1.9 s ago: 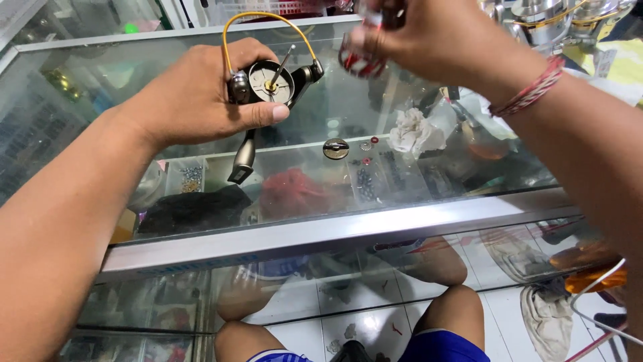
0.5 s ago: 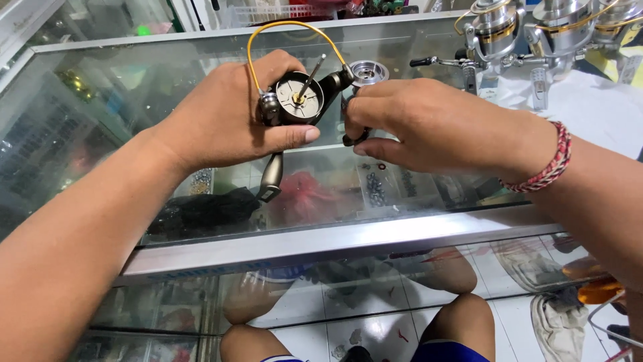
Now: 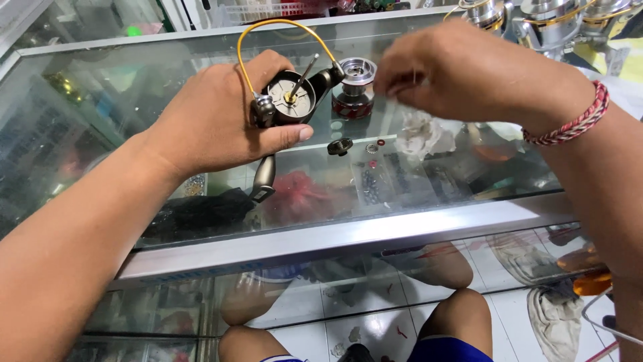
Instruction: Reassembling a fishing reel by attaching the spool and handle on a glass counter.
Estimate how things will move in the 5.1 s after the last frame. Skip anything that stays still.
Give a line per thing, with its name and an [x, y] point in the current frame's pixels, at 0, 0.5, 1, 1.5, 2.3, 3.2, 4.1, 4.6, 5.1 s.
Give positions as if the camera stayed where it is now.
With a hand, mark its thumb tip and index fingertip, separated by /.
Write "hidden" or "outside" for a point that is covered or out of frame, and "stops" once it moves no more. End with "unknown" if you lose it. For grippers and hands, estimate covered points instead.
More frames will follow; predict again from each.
dark fishing reel body with gold bail: [288, 101] [288, 101] [288, 100] [292, 103] [302, 111] [303, 112] [232, 43] stops
small silver toothed washer: [372, 148] [370, 149] [372, 147] [349, 71] [334, 71] [314, 96] hidden hidden hidden
crumpled white tissue: [424, 136] [424, 136] [424, 136] [424, 136] [424, 136] [424, 136] [453, 146] [440, 135] [440, 135]
left hand: [301, 134]/[285, 85] [302, 135]/[285, 84] [302, 134]/[284, 85] [303, 137]/[284, 92] [316, 146]/[296, 102] [312, 147]/[293, 102] [273, 62]/[240, 58] unknown
right hand: [390, 96]/[381, 95] [375, 152]/[363, 145] [377, 149]/[378, 147] [354, 76]/[354, 65] [335, 72]/[340, 62] [470, 92]/[447, 60] [467, 151]/[434, 130] [392, 245]/[339, 194] [359, 88]/[340, 34]

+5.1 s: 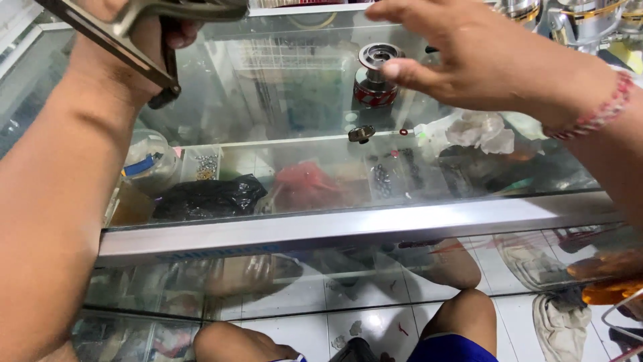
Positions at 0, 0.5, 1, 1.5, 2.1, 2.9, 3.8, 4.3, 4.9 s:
dark fishing reel body with gold bail: [259, 16] [258, 16] [293, 61] [298, 72] [303, 76] [308, 72] [332, 88] stops
red and silver spool: [378, 75] [417, 15] [396, 79] [405, 91] stops
dark round drag knob: [361, 134] [361, 134] [361, 134] [379, 139] [393, 136] stops
small silver toothed washer: hidden hidden [299, 36] [308, 53] [315, 56] [317, 52] [349, 73] stops
small red washer: [403, 132] [403, 132] [403, 132] [403, 130] [404, 129] hidden [378, 45] stops
right hand: [387, 72]/[371, 14] outside [373, 97]/[369, 55] [376, 158]/[351, 138] [406, 137]/[408, 136] [411, 135]/[423, 139] [378, 45]/[376, 38] [374, 48]/[377, 43] [368, 57]/[383, 39]

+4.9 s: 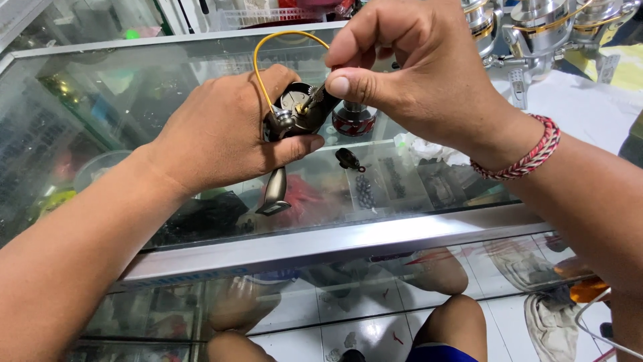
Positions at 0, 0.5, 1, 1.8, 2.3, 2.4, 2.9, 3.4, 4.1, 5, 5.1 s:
small silver toothed washer: [315, 94] [315, 92] [317, 91] [319, 92] [314, 91] [309, 91] [302, 92] [303, 91] [317, 95] [310, 91] [309, 90]
small red washer: [331, 70] [334, 69] [334, 71] [330, 81] [317, 88] [311, 87] [306, 88] [307, 87] [320, 90] [312, 88] [311, 87]
small red washer: [361, 169] [361, 169] [361, 169] [361, 169] [361, 169] [361, 169] [355, 165] [348, 135] [332, 69] [316, 80] [314, 81]
right hand: [321, 81]/[335, 65] [331, 80]/[330, 63] [334, 67]/[331, 61] [333, 76]/[333, 74] [335, 87]/[315, 41] [365, 76]/[365, 43] [357, 168]/[352, 163] [363, 163]/[373, 164] [334, 65]/[331, 62] [329, 69]/[319, 83] [327, 83]/[310, 91]

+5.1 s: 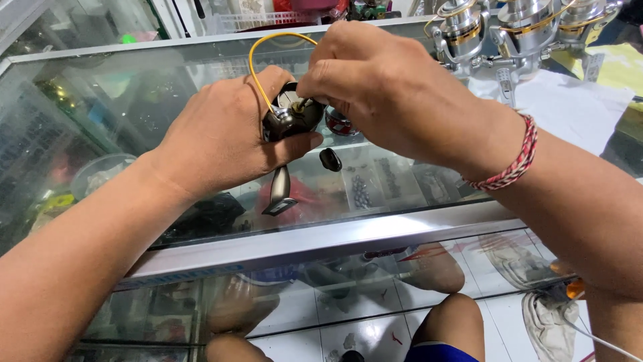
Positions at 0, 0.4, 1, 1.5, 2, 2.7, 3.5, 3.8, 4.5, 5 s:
dark fishing reel body with gold bail: [292, 112] [289, 110] [296, 112] [294, 116] [290, 115] [286, 122] [283, 122] [281, 123] [271, 118] [273, 119]
red and silver spool: [341, 123] [349, 102] [345, 28] [338, 45] [324, 63] [318, 87] [314, 92] stops
dark round drag knob: [330, 160] [330, 160] [330, 160] [330, 160] [330, 160] [330, 160] [330, 160] [330, 160] [343, 165] [361, 49]
reel handle with green grip: hidden hidden [197, 196] [201, 200] [203, 201] [191, 199] [188, 198] [186, 198] [178, 196] [178, 195]
left hand: [312, 143]/[277, 109] [302, 145]/[290, 95] [305, 145]/[304, 120] [310, 141]/[292, 131] [309, 137]/[285, 130] [305, 144]/[299, 124] [305, 146]/[295, 128] [303, 148]/[298, 128] [296, 146]/[311, 94] [297, 144]/[310, 89]
right hand: [320, 84]/[303, 92] [346, 111]/[329, 74] outside/[371, 20] [366, 10]/[339, 25] [344, 37]/[318, 18] [354, 79]/[327, 35] [340, 82]/[320, 44] [345, 86]/[342, 59] [357, 183]/[342, 172] [366, 77]/[362, 38]

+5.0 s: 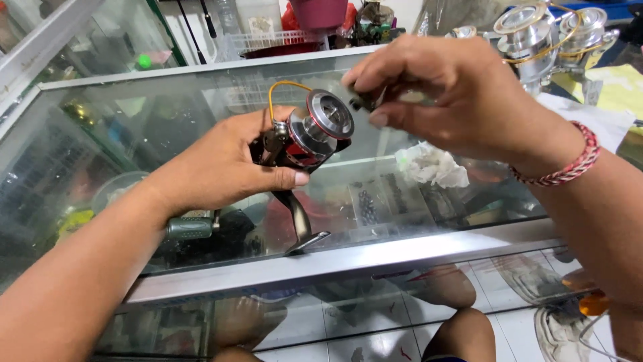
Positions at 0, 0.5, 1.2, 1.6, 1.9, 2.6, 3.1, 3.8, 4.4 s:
dark round drag knob: [364, 98] [356, 88] [342, 103] [345, 104] [340, 111] [329, 112] [333, 111] stops
left hand: [305, 179]/[317, 125] [307, 179]/[320, 130] [309, 176]/[319, 137] [310, 177]/[318, 142] [309, 178]/[317, 144] [304, 179]/[318, 136] stops
right hand: [369, 120]/[365, 88] [366, 105]/[358, 82] [374, 100]/[343, 95] [367, 97]/[353, 97] [356, 105]/[367, 105] [343, 85]/[353, 93] [354, 122]/[334, 101] [346, 83]/[360, 91] [356, 101]/[341, 87]

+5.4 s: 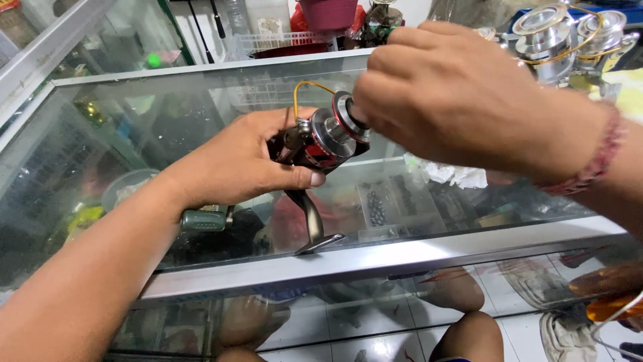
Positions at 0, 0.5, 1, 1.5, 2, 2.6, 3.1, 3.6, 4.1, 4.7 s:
dark fishing reel body with gold bail: [293, 149] [294, 148] [294, 151] [295, 150] [293, 145] [290, 149] [309, 145] [330, 119] [404, 124] [360, 142]
red and silver spool: [334, 131] [334, 128] [334, 127] [334, 127] [331, 122] [328, 123] [320, 106] [332, 64] [421, 72] [328, 128]
dark round drag knob: [355, 113] [353, 111] [353, 110] [353, 108] [351, 105] [343, 105] [323, 77] [331, 24] [431, 31] [313, 125]
reel handle with green grip: [210, 219] [211, 219] [210, 223] [211, 222] [210, 219] [212, 220] [232, 229] [295, 222] [295, 206] hidden
left hand: [321, 177]/[337, 133] [322, 177]/[325, 151] [322, 179]/[326, 151] [324, 179]/[324, 153] [321, 176]/[318, 158] [323, 180]/[319, 157] [330, 168]/[326, 149] [352, 132]/[340, 112] [319, 164]/[327, 142] [349, 201]/[340, 91]
right hand: [358, 106]/[391, 105] [355, 100]/[381, 100] [359, 90]/[366, 99] [359, 91]/[381, 99] [355, 93]/[395, 99] [367, 102]/[346, 87] [366, 91]/[353, 79] [384, 205]/[365, 203] [430, 203]/[417, 205] [388, 233]/[373, 233]

